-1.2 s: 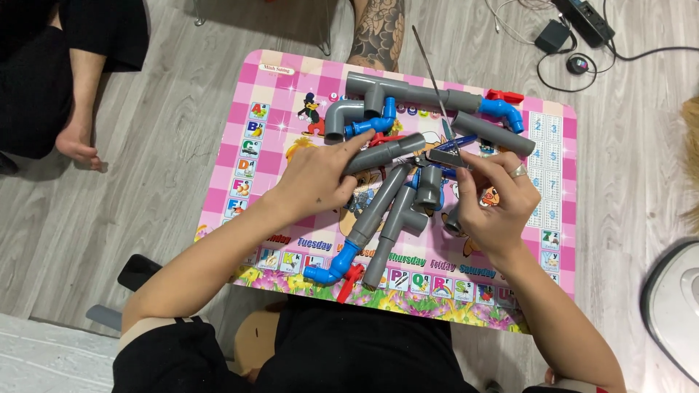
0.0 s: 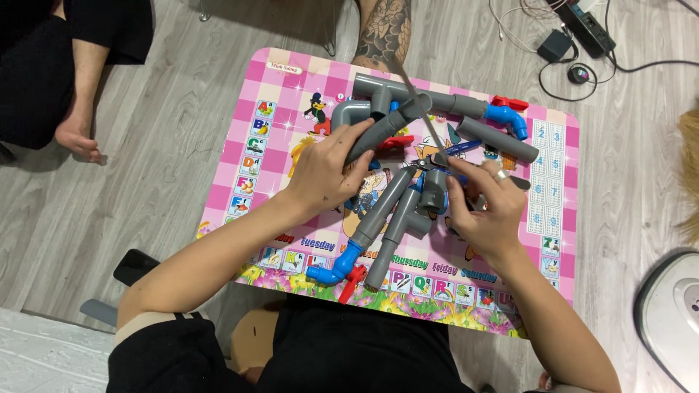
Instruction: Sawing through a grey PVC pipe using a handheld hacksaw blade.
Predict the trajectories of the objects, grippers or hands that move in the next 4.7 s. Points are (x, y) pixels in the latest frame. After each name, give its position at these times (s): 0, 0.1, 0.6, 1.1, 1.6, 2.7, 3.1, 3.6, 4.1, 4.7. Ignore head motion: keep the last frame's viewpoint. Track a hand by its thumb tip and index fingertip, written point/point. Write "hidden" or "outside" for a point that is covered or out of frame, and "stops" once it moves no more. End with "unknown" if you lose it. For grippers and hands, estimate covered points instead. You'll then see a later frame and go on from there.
grey PVC pipe with flared end: (384, 129) (389, 132) (376, 129) (396, 148) (398, 146) (401, 143) (384, 133) (362, 128) (364, 127) (388, 149)
hacksaw blade with black handle: (433, 133) (426, 143) (409, 155) (409, 157) (413, 150) (408, 145) (402, 145) (407, 158) stops
left hand: (371, 153)/(372, 125) (373, 156)/(377, 127) (367, 151)/(365, 123) (385, 174)/(381, 146) (384, 168)/(383, 143) (397, 164)/(399, 151) (383, 159)/(377, 166) (357, 150)/(356, 160) (360, 149)/(362, 160) (388, 177)/(378, 189)
right hand: (450, 173)/(448, 158) (442, 179)/(438, 162) (436, 187)/(423, 171) (433, 183)/(424, 172) (439, 182)/(427, 170) (430, 173)/(422, 156) (426, 172)/(416, 157) (441, 183)/(430, 172) (437, 187)/(426, 172) (434, 188)/(424, 173)

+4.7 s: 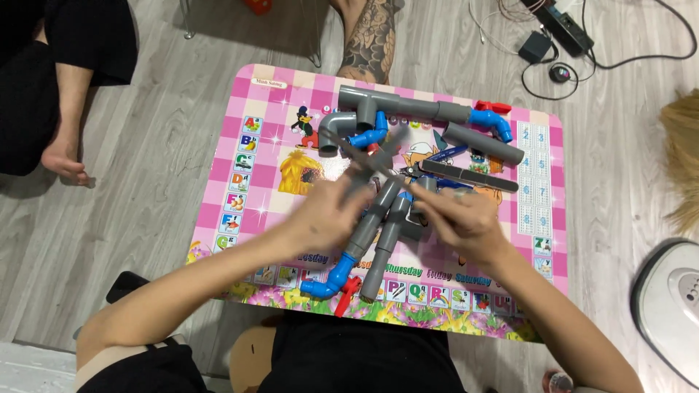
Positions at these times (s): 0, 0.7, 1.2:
grey PVC pipe with flared end: (374, 165) (364, 150) (362, 144)
left hand: (375, 193)/(366, 204) (361, 175)/(361, 181) (354, 172)/(347, 152)

